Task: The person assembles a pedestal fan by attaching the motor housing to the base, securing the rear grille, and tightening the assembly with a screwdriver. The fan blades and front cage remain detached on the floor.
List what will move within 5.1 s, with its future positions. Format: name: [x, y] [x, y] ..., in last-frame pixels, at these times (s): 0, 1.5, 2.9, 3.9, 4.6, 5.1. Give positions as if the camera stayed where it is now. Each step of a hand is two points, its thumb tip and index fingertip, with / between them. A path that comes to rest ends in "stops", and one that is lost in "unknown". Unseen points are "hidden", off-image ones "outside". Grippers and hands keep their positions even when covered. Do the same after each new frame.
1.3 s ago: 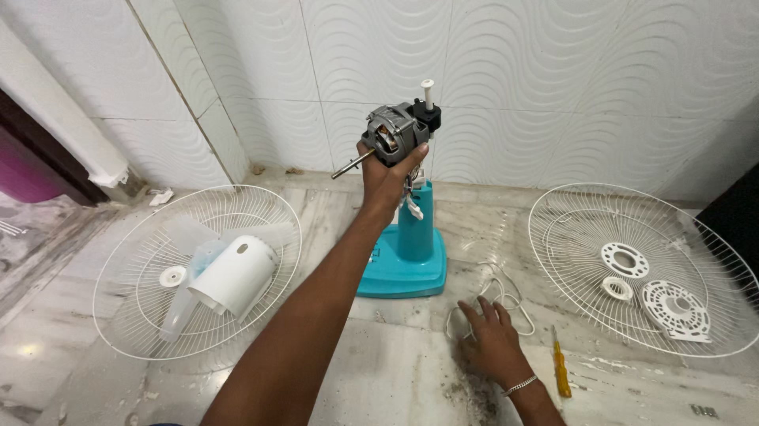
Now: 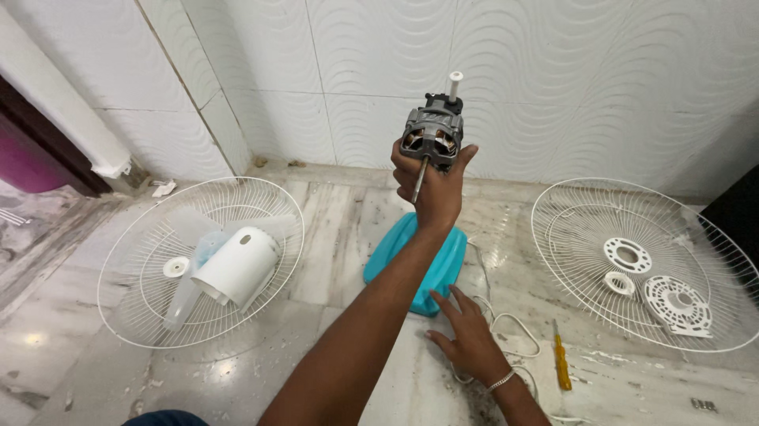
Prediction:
teal fan stand with motor: [417, 227] [408, 240] [387, 230] [405, 227] [403, 237] [401, 238]
left hand: [476, 151]/[403, 143] [455, 166]/[400, 144] [319, 325]/[294, 275] [336, 342]/[328, 306] [449, 169]/[420, 118] [436, 169]/[416, 123]
right hand: [429, 335]/[433, 288] [436, 313]/[443, 284] [404, 202]/[441, 151] [432, 203]/[448, 163] [419, 211]/[428, 183] [424, 216]/[439, 167]

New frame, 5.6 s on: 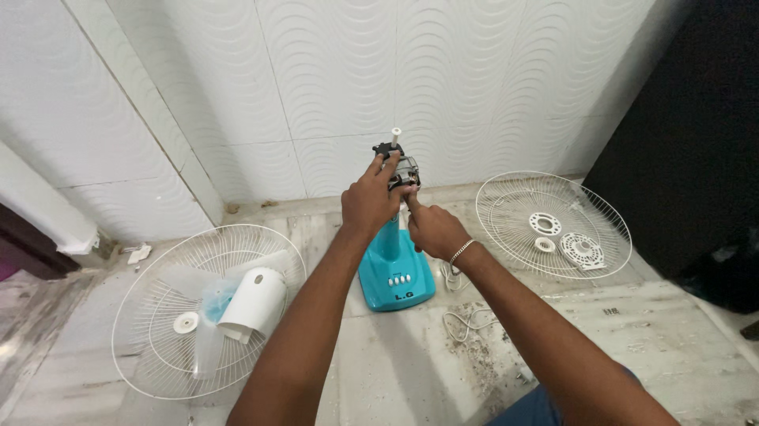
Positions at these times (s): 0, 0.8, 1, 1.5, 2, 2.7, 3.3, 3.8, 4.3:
left hand: [412, 189]/[396, 153] [412, 185]/[395, 151] [414, 184]/[397, 148] [405, 199]/[403, 150] [423, 197]/[403, 147] [421, 186]/[401, 142] [409, 210]/[396, 142] [400, 215]/[394, 153] [401, 215]/[399, 154]
right hand: [413, 220]/[412, 186] [414, 214]/[408, 182] [413, 215]/[410, 179] [438, 275]/[441, 241] [406, 304]/[403, 272] [415, 311]/[409, 280] [450, 316]/[450, 272] [469, 266]/[473, 238] [412, 194]/[411, 166]

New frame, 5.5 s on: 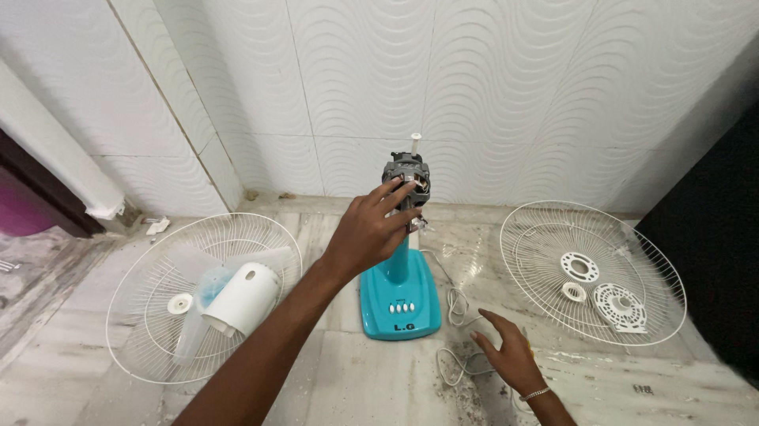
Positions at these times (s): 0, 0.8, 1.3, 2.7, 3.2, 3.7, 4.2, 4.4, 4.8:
left hand: [409, 229]/[415, 213] [404, 225]/[412, 213] [401, 225]/[412, 212] [394, 228]/[399, 199] [353, 284]/[345, 262] [343, 302]/[334, 288] [349, 273]/[339, 257] [401, 176]/[362, 155] [448, 181]/[421, 151]
right hand: [472, 335]/[482, 310] [478, 330]/[485, 310] [480, 328]/[488, 308] [486, 325]/[494, 307] [511, 319]/[519, 302] [494, 326]/[501, 309] [515, 317]/[523, 301] [501, 319]/[507, 302] [496, 323]/[501, 307]

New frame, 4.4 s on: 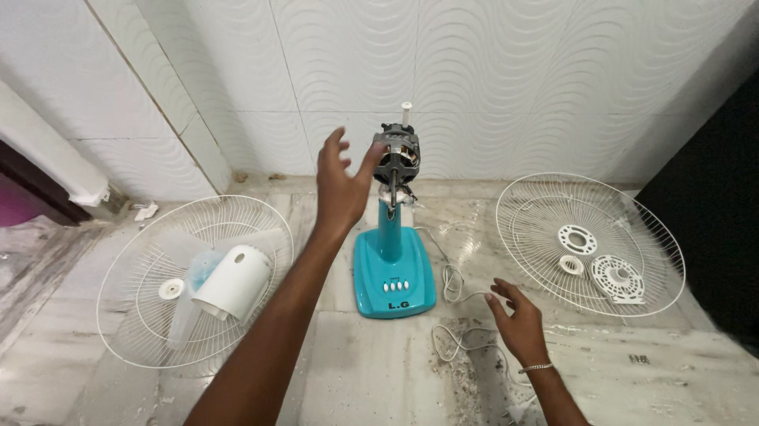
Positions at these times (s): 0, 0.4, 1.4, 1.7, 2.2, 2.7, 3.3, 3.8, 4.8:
white plastic motor cover: [232, 282] [232, 282] [237, 277] [237, 276] [250, 217] [320, 132] [343, 105] [336, 124] [325, 138]
left hand: [381, 153]/[342, 133] [431, 157]/[404, 128] [265, 272]/[222, 246] [260, 303]/[227, 254] [276, 235]/[228, 200] [330, 113]/[305, 119] [364, 96]/[315, 91] [345, 99]/[319, 116] [318, 112]/[334, 130]
right hand: [489, 295]/[496, 279] [484, 300]/[490, 284] [485, 307]/[490, 291] [487, 311]/[490, 295] [490, 302]/[495, 288] [460, 231]/[465, 211] [397, 176]/[404, 136] [396, 174]/[402, 140] [391, 173]/[404, 137]

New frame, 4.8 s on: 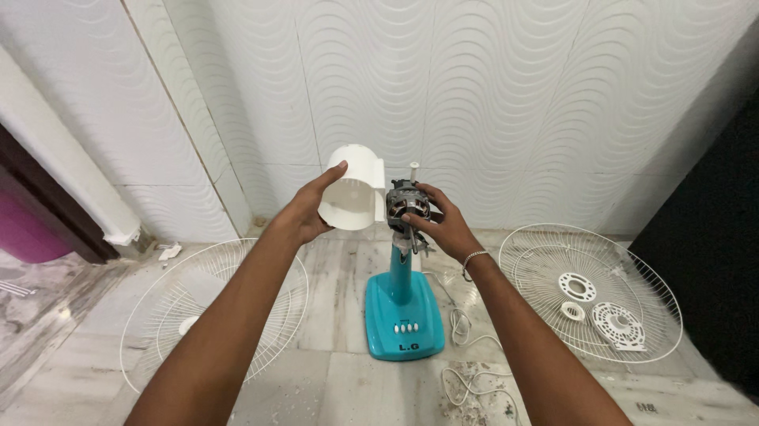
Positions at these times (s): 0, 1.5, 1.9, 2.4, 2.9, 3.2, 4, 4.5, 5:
white plastic motor cover: [353, 187] [342, 194] [364, 162] [410, 139] [405, 143] [410, 142] [410, 141] [404, 140] [408, 128]
left hand: [343, 164]/[354, 179] [330, 167]/[334, 183] [372, 144]/[329, 151] [441, 125]/[388, 119] [437, 126]/[388, 122] [442, 129]/[393, 121] [442, 141]/[393, 121] [437, 139]/[387, 124] [438, 136]/[394, 117]
right hand: [405, 218]/[417, 185] [404, 218]/[420, 188] [405, 218]/[420, 188] [404, 218]/[419, 188] [405, 216]/[417, 188] [404, 216]/[416, 192] [400, 217]/[420, 186] [403, 216]/[432, 195] [402, 215]/[431, 197]

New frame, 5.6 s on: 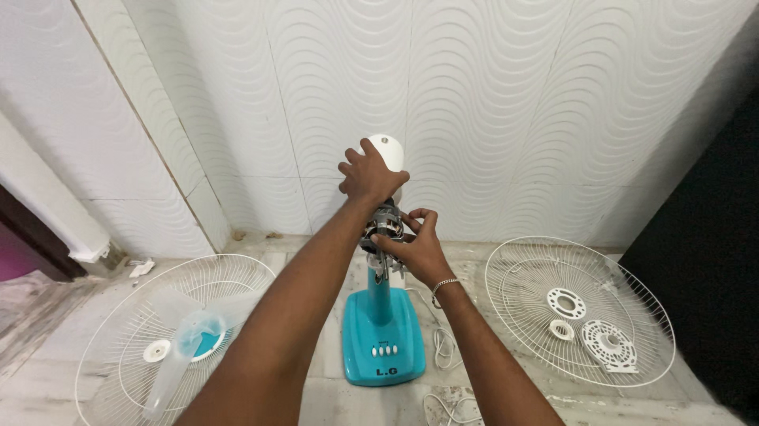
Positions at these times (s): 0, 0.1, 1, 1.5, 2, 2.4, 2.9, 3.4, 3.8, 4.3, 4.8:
white plastic motor cover: [383, 164] [388, 174] [402, 182] [389, 180] [383, 185] [373, 188] [374, 191] [393, 195] [405, 203] [393, 203] [391, 199]
left hand: [405, 179]/[365, 146] [407, 185]/[363, 154] [420, 201]/[381, 190] [403, 196]/[368, 163] [403, 196]/[359, 174] [397, 200]/[344, 171] [399, 210]/[336, 178] [408, 222]/[353, 181] [425, 230]/[381, 171] [406, 223]/[369, 168] [404, 219]/[369, 168]
right hand: [378, 235]/[411, 216] [378, 236]/[411, 215] [366, 236]/[407, 233] [378, 274]/[409, 255] [361, 272]/[379, 252] [364, 272]/[378, 261] [362, 271]/[381, 261] [362, 271]/[376, 270] [353, 275]/[371, 267] [376, 281]/[384, 257] [362, 279]/[385, 248]

